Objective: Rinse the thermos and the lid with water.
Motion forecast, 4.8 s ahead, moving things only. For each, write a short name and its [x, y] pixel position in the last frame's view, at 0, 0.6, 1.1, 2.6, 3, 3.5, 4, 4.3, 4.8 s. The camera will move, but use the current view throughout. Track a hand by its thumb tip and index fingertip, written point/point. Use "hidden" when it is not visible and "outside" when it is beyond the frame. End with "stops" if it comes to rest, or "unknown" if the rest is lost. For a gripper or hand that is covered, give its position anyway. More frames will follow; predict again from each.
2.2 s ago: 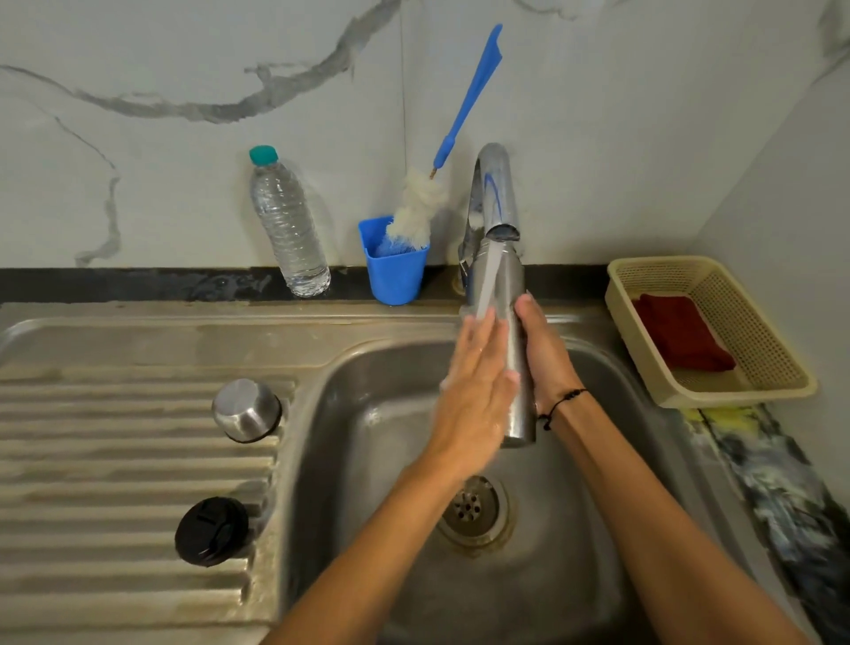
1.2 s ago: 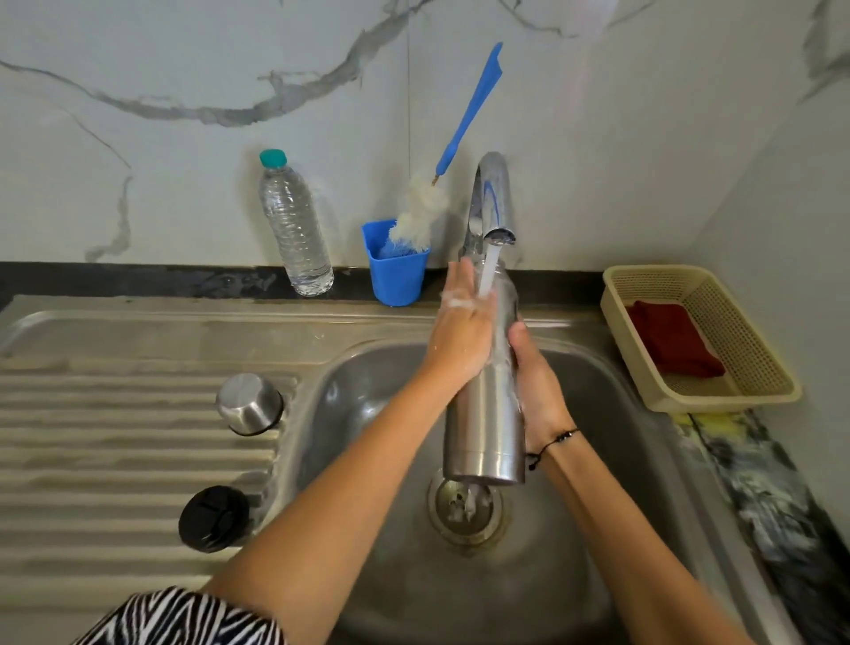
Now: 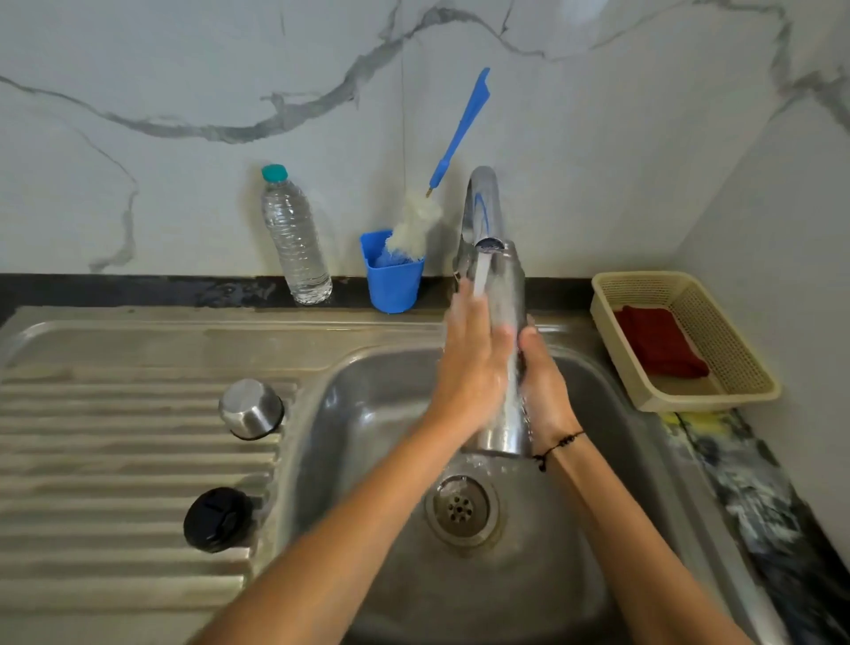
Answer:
stainless steel thermos: [501, 350] [487, 365] [493, 336] [497, 322] [508, 330] [481, 364] [508, 339] [498, 368] [492, 366]
left hand: [510, 311]/[492, 271] [469, 261]/[468, 261] [509, 381]/[484, 324] [500, 342]/[468, 289] [543, 362]/[512, 293] [485, 251]/[451, 227] [514, 328]/[474, 275] [513, 296]/[491, 257] [482, 266]/[456, 246]
right hand: [518, 327]/[487, 322] [512, 337]/[476, 342] [517, 297]/[474, 317] [510, 302]/[486, 290] [517, 310]/[494, 292] [492, 328]/[480, 313] [527, 302]/[481, 320] [528, 318]/[480, 336] [520, 317]/[476, 334]

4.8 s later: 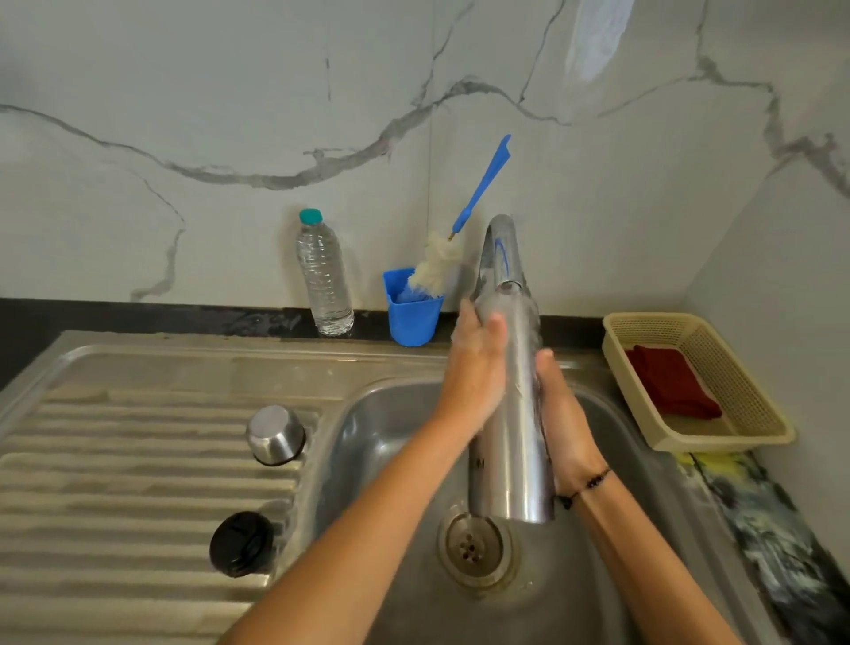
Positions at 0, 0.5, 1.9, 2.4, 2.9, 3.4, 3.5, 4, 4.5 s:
stainless steel thermos: [509, 399] [507, 402] [508, 383] [529, 357] [570, 313] [580, 295] [580, 293] [566, 317] [561, 325]
left hand: [501, 305]/[475, 286] [535, 350]/[512, 313] [521, 391]/[499, 341] [507, 348]/[495, 334] [481, 362]/[497, 361] [481, 352]/[487, 348] [482, 354]/[504, 352] [476, 345]/[489, 340] [479, 372]/[499, 373]
right hand: [535, 353]/[494, 368] [529, 351]/[493, 363] [524, 349]/[490, 357] [540, 333]/[531, 339] [564, 298]/[574, 313] [563, 279]/[581, 290] [563, 280]/[580, 287] [552, 299]/[560, 311] [551, 322]/[557, 322]

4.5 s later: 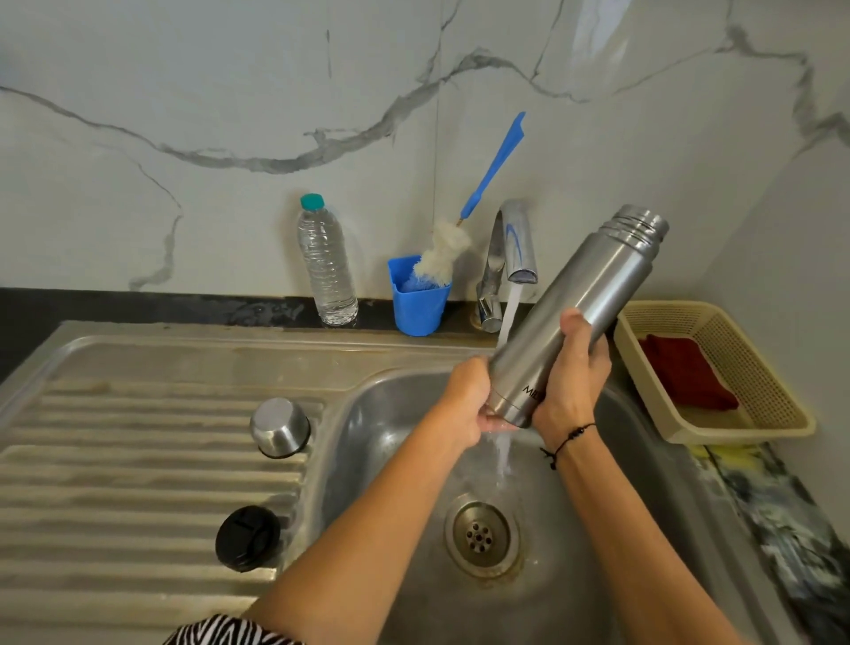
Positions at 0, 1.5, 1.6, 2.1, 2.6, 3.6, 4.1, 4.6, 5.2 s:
stainless steel thermos: [575, 315] [549, 325] [547, 318] [539, 315] [507, 424] [515, 428] [526, 434] [517, 428] [510, 442]
left hand: [489, 363]/[510, 365] [489, 356]/[514, 388] [483, 355]/[506, 368] [488, 357]/[528, 404] [507, 347]/[501, 357] [530, 298]/[501, 299] [548, 307]/[526, 298] [532, 311]/[513, 301] [520, 321]/[512, 298]
right hand: [566, 312]/[571, 312] [546, 314]/[546, 315] [549, 305]/[546, 306] [524, 308]/[536, 307] [478, 423]/[505, 391] [474, 421]/[527, 396] [496, 422]/[530, 392] [489, 447]/[511, 393] [490, 455]/[484, 407]

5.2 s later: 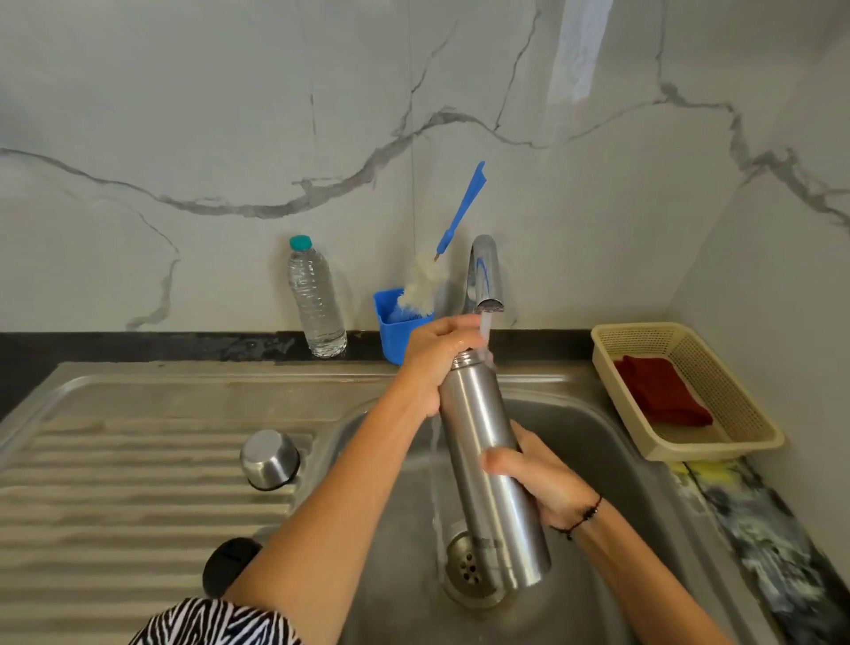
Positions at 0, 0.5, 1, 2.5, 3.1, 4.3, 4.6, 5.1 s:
stainless steel thermos: [489, 463] [496, 461] [498, 468] [487, 458] [514, 546] [476, 448] [480, 438] [474, 428]
left hand: [493, 346]/[487, 325] [512, 356]/[520, 337] [506, 357]/[507, 340] [497, 407]/[481, 411] [477, 487]/[474, 503] [474, 420]/[466, 391] [476, 414]/[467, 382] [474, 402]/[463, 369]
right hand: [468, 475]/[465, 431] [474, 473]/[473, 424] [478, 474]/[470, 432] [465, 482]/[488, 432] [460, 502]/[481, 515] [455, 454]/[485, 399] [456, 443]/[486, 390] [457, 428]/[481, 393]

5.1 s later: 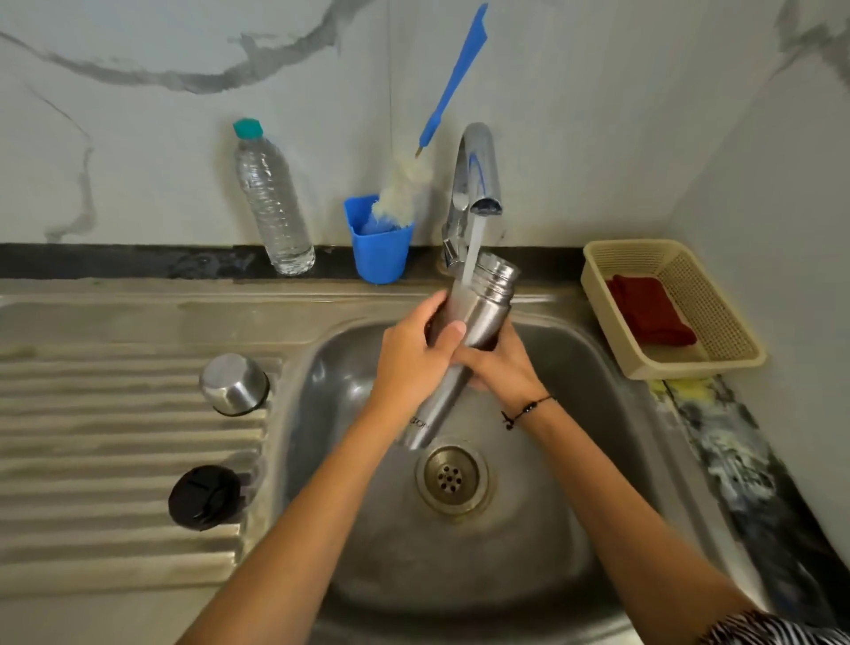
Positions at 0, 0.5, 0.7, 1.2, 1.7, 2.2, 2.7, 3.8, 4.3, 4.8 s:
stainless steel thermos: [458, 350] [466, 362] [473, 330] [475, 324] [480, 319] [461, 317] [482, 324] [472, 338] [387, 412] [107, 528]
left hand: [460, 322]/[448, 287] [478, 333]/[456, 306] [497, 303]/[460, 259] [431, 269]/[452, 268] [494, 261]/[476, 280] [462, 273]/[458, 267] [464, 228]/[477, 239] [499, 259]/[469, 218] [410, 467]/[337, 358] [160, 595]/outside
right hand: [440, 350]/[466, 313] [493, 339]/[463, 365] [502, 324]/[459, 347] [499, 322]/[459, 336] [493, 308]/[459, 315] [473, 307]/[438, 317] [529, 280]/[491, 311] [461, 375]/[467, 259] [374, 475]/[377, 349] [129, 626]/[77, 409]

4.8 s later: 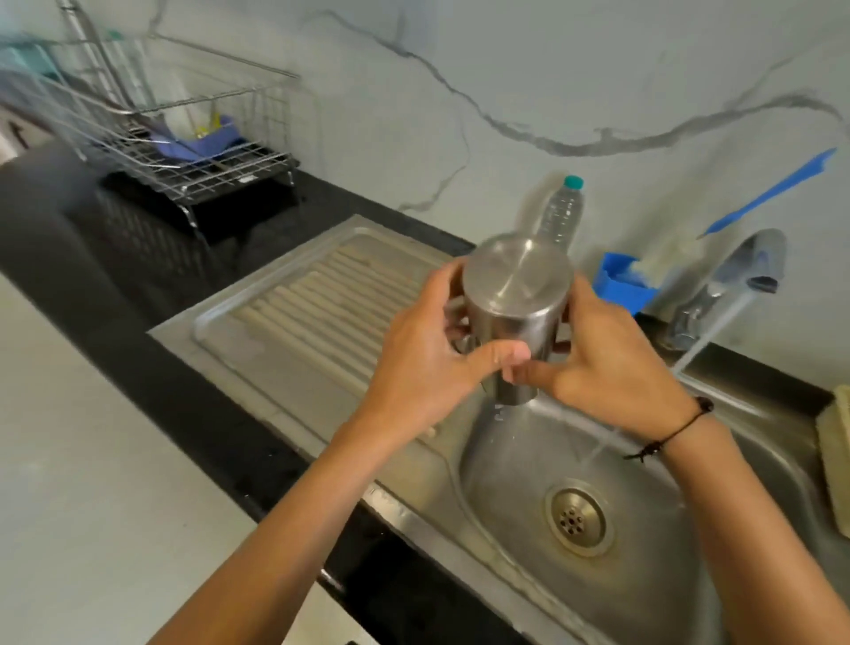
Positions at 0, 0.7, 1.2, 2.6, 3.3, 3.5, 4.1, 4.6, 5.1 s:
stainless steel thermos: [515, 319] [328, 343] [329, 340] hidden hidden hidden hidden hidden hidden
black thermos lid: [439, 385] [439, 385] [439, 385] [679, 364] [650, 376] [650, 377] [676, 375] [675, 372] [677, 364]
left hand: [535, 353]/[487, 261] [339, 332]/[307, 278] [321, 335]/[260, 283] [683, 338]/[694, 361] [653, 344]/[663, 363] [650, 350]/[659, 367] [664, 349]/[676, 358] [675, 334]/[674, 347] [688, 333]/[692, 343]
right hand: [492, 370]/[518, 268] [320, 365]/[333, 292] [342, 363]/[342, 296] [698, 348]/[693, 345] [669, 347]/[670, 355] [672, 348]/[663, 358] [700, 361]/[677, 362] [707, 348]/[675, 361] [679, 356]/[667, 360]

